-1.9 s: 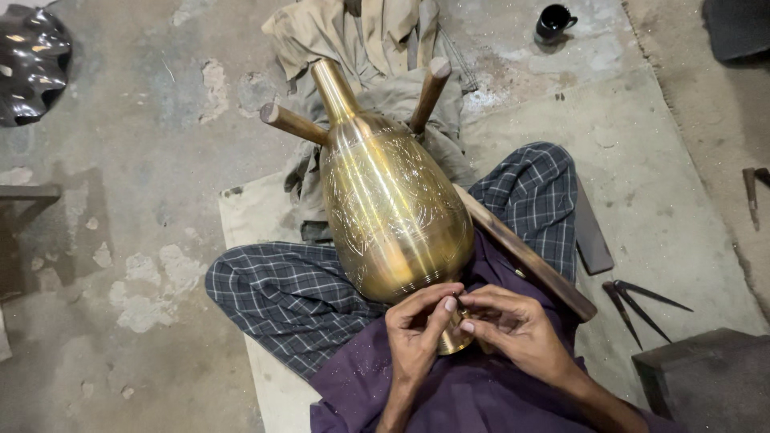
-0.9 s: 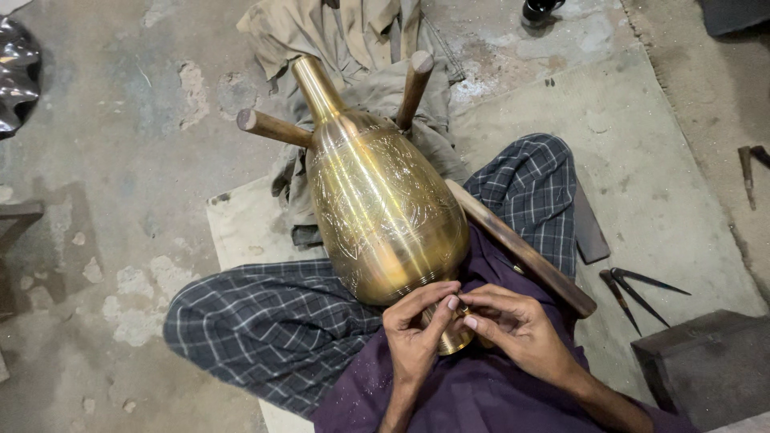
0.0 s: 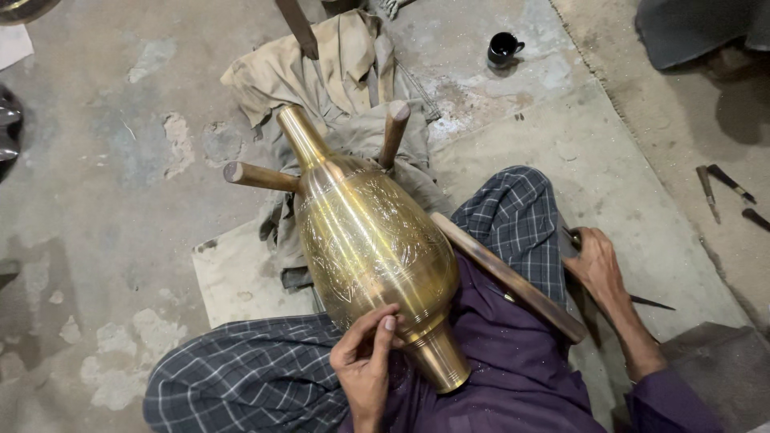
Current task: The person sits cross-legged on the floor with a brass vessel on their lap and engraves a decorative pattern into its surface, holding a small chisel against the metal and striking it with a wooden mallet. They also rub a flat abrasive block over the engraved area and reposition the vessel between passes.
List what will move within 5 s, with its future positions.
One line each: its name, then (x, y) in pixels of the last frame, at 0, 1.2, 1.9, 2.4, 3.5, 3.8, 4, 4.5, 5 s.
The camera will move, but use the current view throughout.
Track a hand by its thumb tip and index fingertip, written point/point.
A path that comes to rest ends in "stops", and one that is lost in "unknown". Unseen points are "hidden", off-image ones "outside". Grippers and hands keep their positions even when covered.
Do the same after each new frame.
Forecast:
flat gray sharpening stone: (570, 255) (374, 240) (387, 246) (394, 251) (397, 249) (397, 249) (396, 250) stops
small engraving chisel: (573, 236) (428, 238) (458, 268) (431, 335) (423, 345) (425, 345) (429, 359) (452, 333) (520, 304)
left hand: (389, 319)/(389, 306) (292, 219)/(354, 204) (316, 217)/(356, 209) (317, 216)/(356, 208) (319, 212)/(360, 205) (318, 213)/(360, 206) (317, 214)/(359, 206) (317, 215)/(359, 208) (312, 221)/(357, 211)
right hand: (558, 246)/(570, 220) (414, 272)/(411, 221) (464, 275)/(447, 253) (441, 339)/(424, 319) (430, 349)/(411, 328) (432, 346)/(412, 327) (435, 341)/(412, 327) (458, 338)/(437, 320) (505, 305)/(490, 287)

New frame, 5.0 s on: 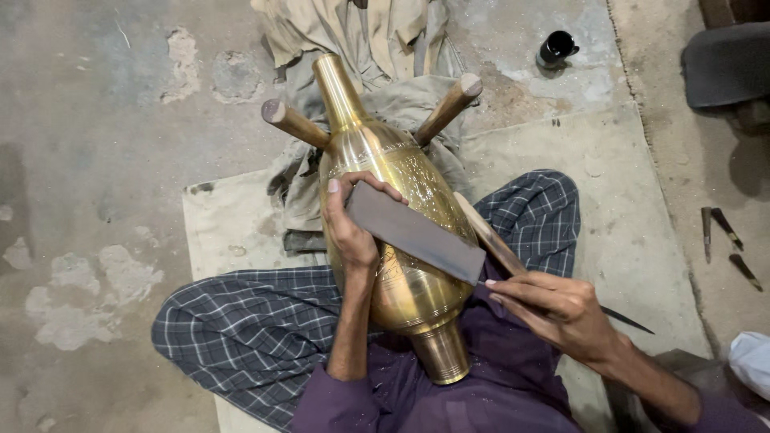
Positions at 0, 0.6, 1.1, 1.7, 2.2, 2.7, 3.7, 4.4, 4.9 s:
small engraving chisel: (517, 306) (511, 314) (506, 314) (511, 312) (492, 303) (495, 306) (513, 313) (489, 302) (503, 312)
right hand: (502, 303)/(492, 284) (496, 313)/(484, 292) (494, 314)/(479, 295) (495, 313)/(480, 292) (481, 303)/(468, 283) (484, 304)/(469, 285) (495, 312)/(481, 289) (478, 301)/(463, 279) (487, 311)/(471, 288)

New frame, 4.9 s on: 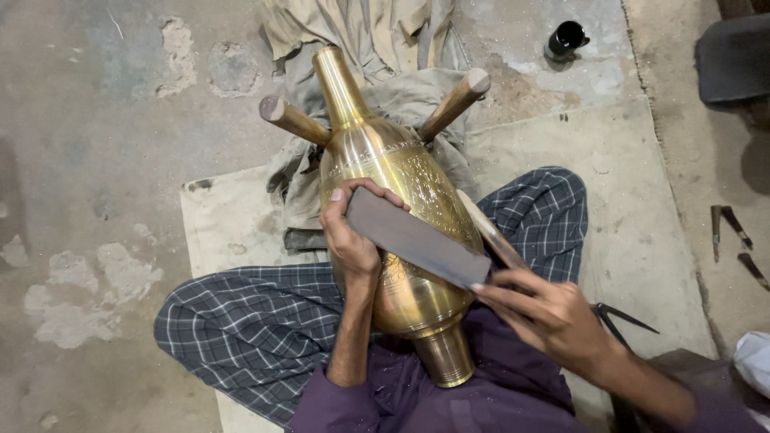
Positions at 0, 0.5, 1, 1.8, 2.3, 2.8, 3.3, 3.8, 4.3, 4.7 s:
small engraving chisel: (507, 312) (516, 315) (504, 307) (512, 313) (496, 303) (483, 293) (480, 292) (489, 297) (500, 307) (492, 303)
right hand: (490, 310)/(474, 287) (496, 311)/(481, 286) (489, 307)/(474, 282) (493, 310)/(481, 290) (481, 299)/(468, 279) (476, 293)/(462, 273) (473, 292)/(459, 270) (478, 293)/(464, 275) (484, 306)/(470, 284) (480, 300)/(466, 279)

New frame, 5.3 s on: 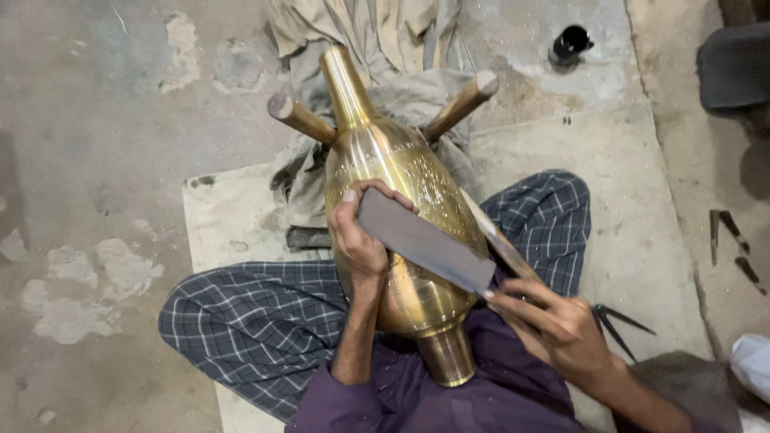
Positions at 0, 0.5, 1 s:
small engraving chisel: (516, 321) (502, 314) (490, 306)
right hand: (499, 317)/(485, 295) (490, 314)/(475, 289) (483, 307)/(467, 283)

